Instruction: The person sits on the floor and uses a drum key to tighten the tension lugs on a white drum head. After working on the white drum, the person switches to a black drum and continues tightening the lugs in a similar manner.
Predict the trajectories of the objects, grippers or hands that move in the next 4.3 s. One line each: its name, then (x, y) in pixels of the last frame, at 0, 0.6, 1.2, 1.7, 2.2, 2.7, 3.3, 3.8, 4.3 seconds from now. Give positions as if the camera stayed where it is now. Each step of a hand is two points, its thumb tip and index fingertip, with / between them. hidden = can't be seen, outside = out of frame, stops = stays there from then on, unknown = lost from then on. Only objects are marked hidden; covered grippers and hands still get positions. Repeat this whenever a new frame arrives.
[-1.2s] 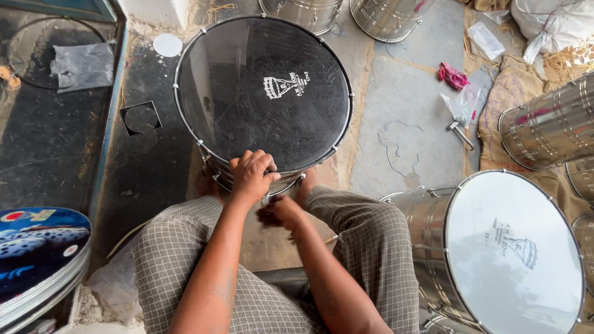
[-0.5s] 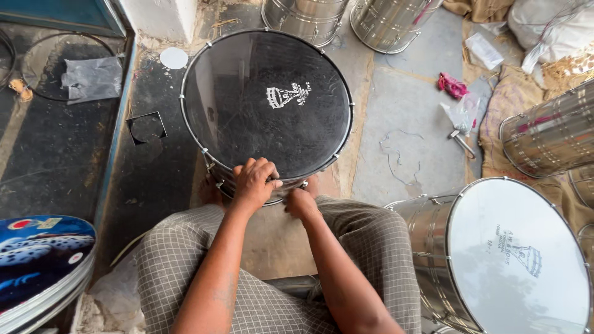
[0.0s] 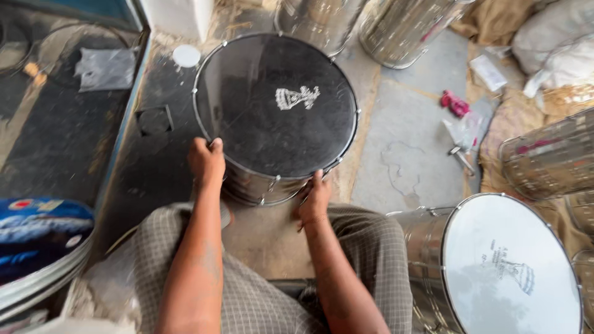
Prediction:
small metal wrench: (318, 182) (352, 163) (257, 219) (280, 200) (257, 204) (266, 201) (275, 197) (255, 205) hidden
left hand: (219, 142)/(209, 148) (265, 178)/(252, 177) (276, 186)/(269, 178) stops
right hand: (320, 172)/(314, 178) (344, 162)/(346, 157) (255, 220)/(254, 217) (277, 204)/(276, 205) (244, 202)/(246, 199) (276, 214)/(276, 214) (273, 205)/(273, 204) (243, 207)/(246, 201) (276, 210)/(277, 214)

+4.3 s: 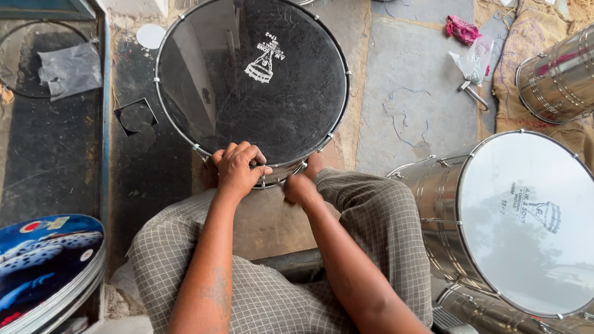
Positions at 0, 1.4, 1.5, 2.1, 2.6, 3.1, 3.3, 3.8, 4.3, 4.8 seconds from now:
steel drum with black head: (252, 89) (262, 85) (271, 87) (257, 88) (246, 95) (247, 93) (247, 93) (244, 94) (240, 88) (236, 87)
small metal wrench: hidden hidden hidden hidden (264, 214) (250, 204) (248, 197) (250, 190) (257, 197) (263, 203)
left hand: (272, 169)/(261, 162) (268, 171)/(257, 165) (257, 171)/(246, 166) (258, 170)/(249, 164) (265, 176)/(255, 169) (266, 174)/(255, 168) (267, 175)/(256, 169) (265, 177)/(256, 170) (264, 172)/(255, 166) (264, 172)/(255, 164)
right hand: (278, 190)/(281, 194) (244, 197)/(243, 197) (260, 194)/(258, 195) (257, 210)/(262, 211) (260, 215)/(260, 215) (247, 208)/(245, 205) (238, 200)/(240, 194) (236, 191)/(237, 187) (270, 190)/(270, 191) (259, 208)/(261, 212)

